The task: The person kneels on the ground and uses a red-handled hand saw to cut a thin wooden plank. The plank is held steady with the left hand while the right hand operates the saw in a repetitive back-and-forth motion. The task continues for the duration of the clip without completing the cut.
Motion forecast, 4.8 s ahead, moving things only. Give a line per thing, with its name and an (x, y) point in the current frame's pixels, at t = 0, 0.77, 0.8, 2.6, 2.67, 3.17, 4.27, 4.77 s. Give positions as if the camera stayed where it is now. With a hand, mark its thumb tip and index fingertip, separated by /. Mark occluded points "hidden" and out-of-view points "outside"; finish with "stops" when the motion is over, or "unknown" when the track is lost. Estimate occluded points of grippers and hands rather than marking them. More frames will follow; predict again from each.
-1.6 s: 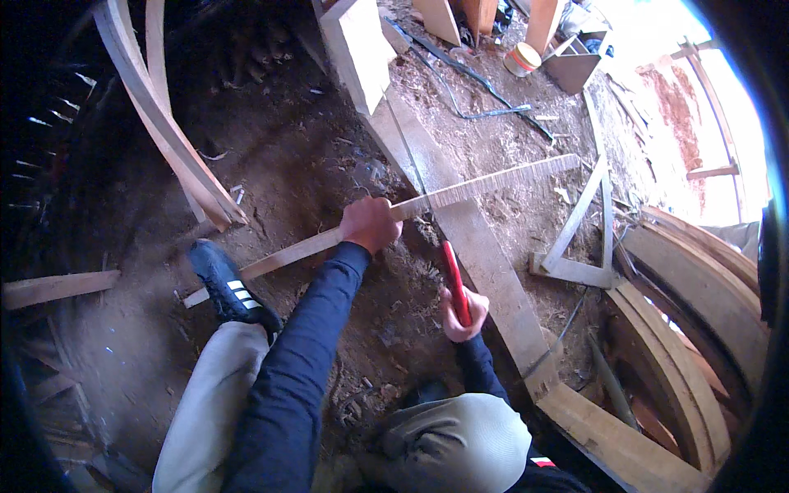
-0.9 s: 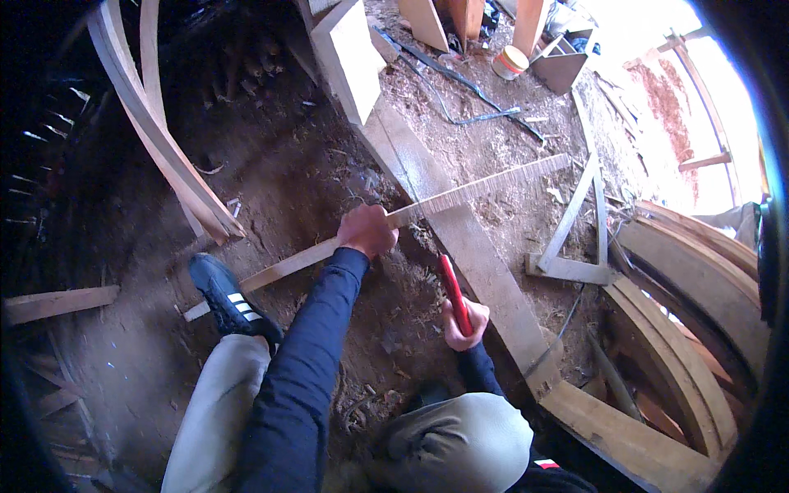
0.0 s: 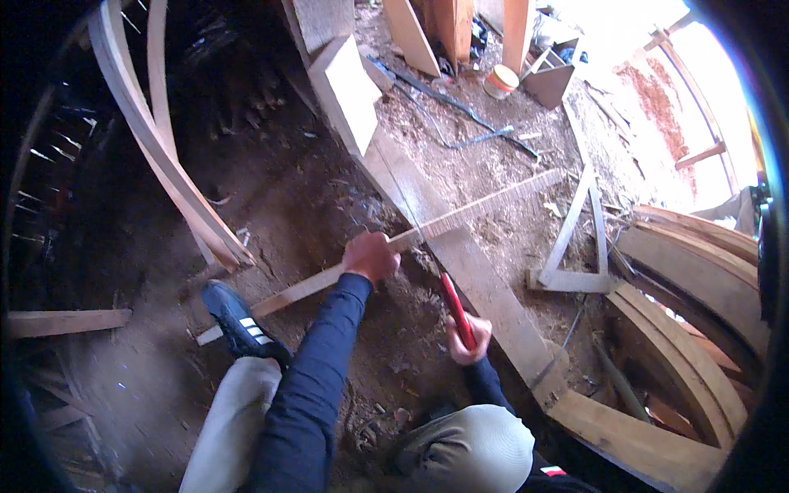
red-handled hand saw: (439, 266) (445, 280) (444, 276) (444, 279) (439, 273) (442, 270) (443, 282) (439, 271)
right hand: (450, 319)/(453, 330) (452, 332)/(454, 334) (452, 330)/(455, 332) (453, 339)/(453, 333) (448, 329)/(448, 324) (451, 328)/(452, 327) (452, 338)/(453, 337) (447, 330)/(449, 336)

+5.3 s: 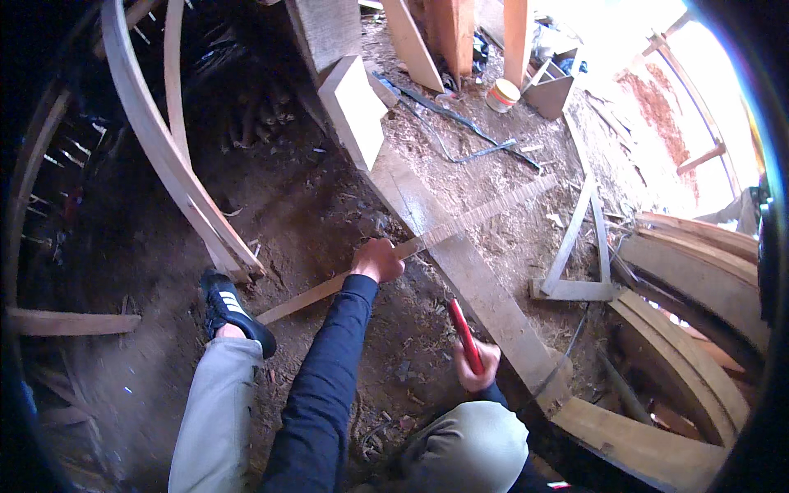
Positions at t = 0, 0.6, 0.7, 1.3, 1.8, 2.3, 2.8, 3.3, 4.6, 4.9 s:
red-handled hand saw: (448, 291) (449, 293) (445, 279) (449, 287) (443, 278) (451, 305) (442, 276) (460, 331) (444, 296) (449, 306)
left hand: (393, 260)/(385, 257) (399, 261)/(388, 258) (399, 260)/(389, 258) (398, 260)/(388, 257) (398, 263)/(388, 259) (395, 261)/(385, 257) (401, 262)/(391, 257) (394, 259)/(385, 255) (395, 264)/(385, 255) (400, 276)/(391, 267)
right hand: (453, 347)/(455, 345) (457, 346)/(459, 343) (454, 338)/(456, 334) (458, 342)/(457, 342) (455, 341)/(456, 339) (460, 358)/(461, 357) (454, 344)/(456, 341) (464, 375)/(467, 379) (455, 359)/(459, 359) (455, 365)/(461, 371)

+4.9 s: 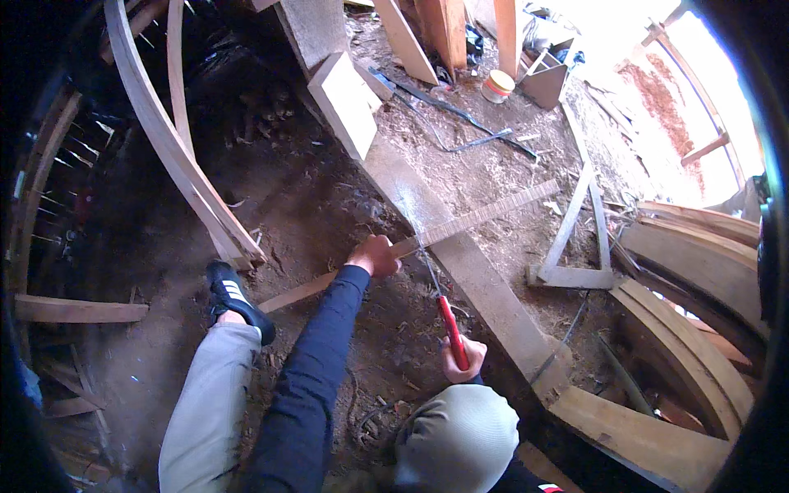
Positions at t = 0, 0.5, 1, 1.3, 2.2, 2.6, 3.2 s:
red-handled hand saw: (438, 288) (438, 300) (435, 260) (429, 273) (439, 304) (444, 303) (438, 299)
right hand: (445, 348)/(452, 354) (445, 352)/(449, 361) (442, 327)/(445, 330) (441, 331)/(442, 335) (445, 351)/(447, 355) (445, 355)/(448, 356) (445, 347)/(446, 345)

